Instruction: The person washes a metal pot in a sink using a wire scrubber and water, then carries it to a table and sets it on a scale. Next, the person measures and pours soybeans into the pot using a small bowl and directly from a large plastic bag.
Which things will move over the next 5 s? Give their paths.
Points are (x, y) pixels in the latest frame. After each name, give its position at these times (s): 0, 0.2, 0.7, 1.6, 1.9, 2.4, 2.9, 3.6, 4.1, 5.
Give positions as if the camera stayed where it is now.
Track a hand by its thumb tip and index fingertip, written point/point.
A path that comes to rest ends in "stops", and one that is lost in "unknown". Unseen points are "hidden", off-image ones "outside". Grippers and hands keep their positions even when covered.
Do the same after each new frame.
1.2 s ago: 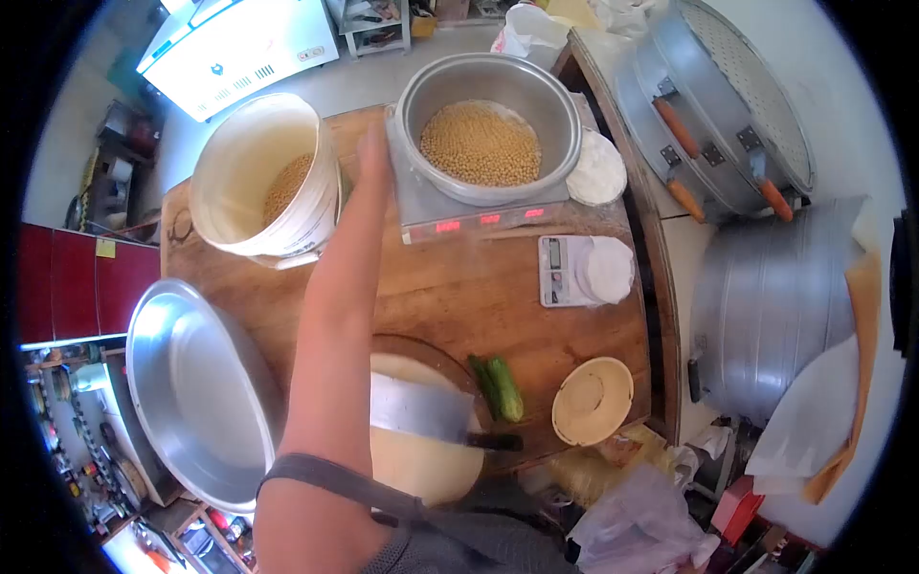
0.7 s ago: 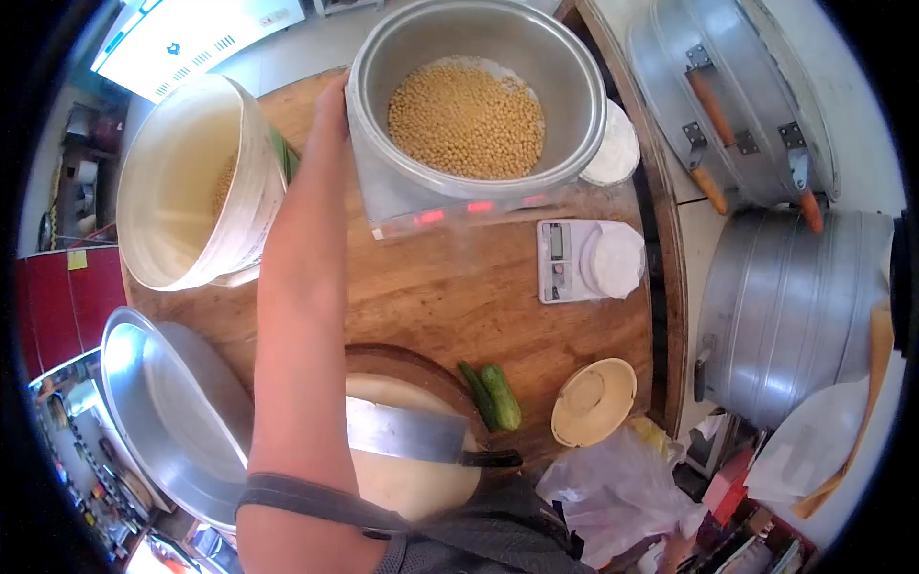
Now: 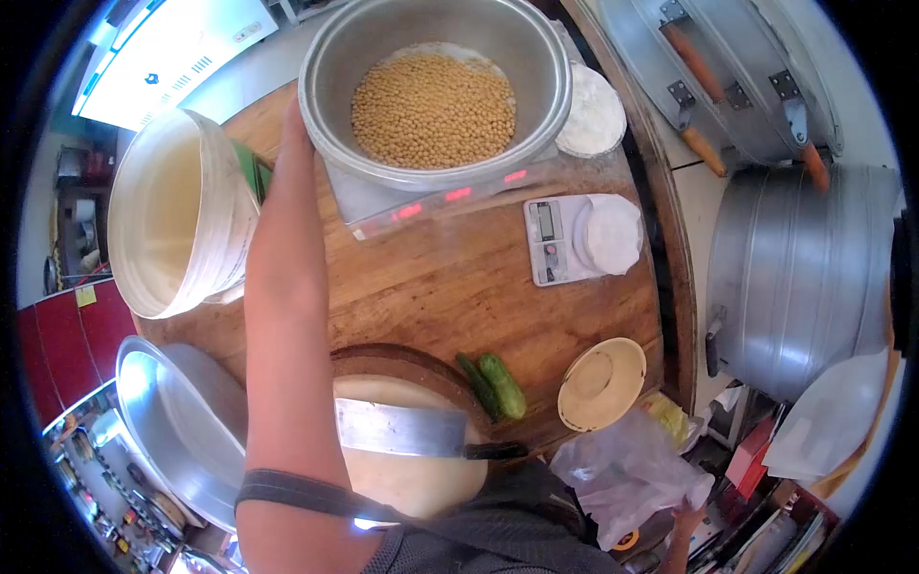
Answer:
translucent plastic bag: (627, 475) (629, 477) (656, 516) (712, 417) (709, 411) (702, 409) (697, 436) stops
small yellow bowl: (602, 383) (602, 383) (602, 383) (602, 383) (602, 383) (602, 383) (602, 383) (728, 453) (679, 391) (693, 429)
left hand: (317, 84)/(332, 84) (313, 99)/(329, 97) (300, 199)/(290, 193) (517, 546)/(510, 537) (505, 555)/(508, 548) (522, 556)/(513, 546) (503, 528)/(500, 515) (482, 496)/(479, 486) (492, 526)/(486, 517) (422, 404)/(423, 372)
right hand: (688, 497)/(700, 490) (687, 500)/(699, 493) (714, 542)/(722, 533) (668, 430)/(673, 424) (663, 413)/(667, 403) (658, 404)/(665, 390) (623, 415)/(609, 414) (697, 458)/(694, 453) (653, 398)/(651, 395) (583, 458)/(579, 459)

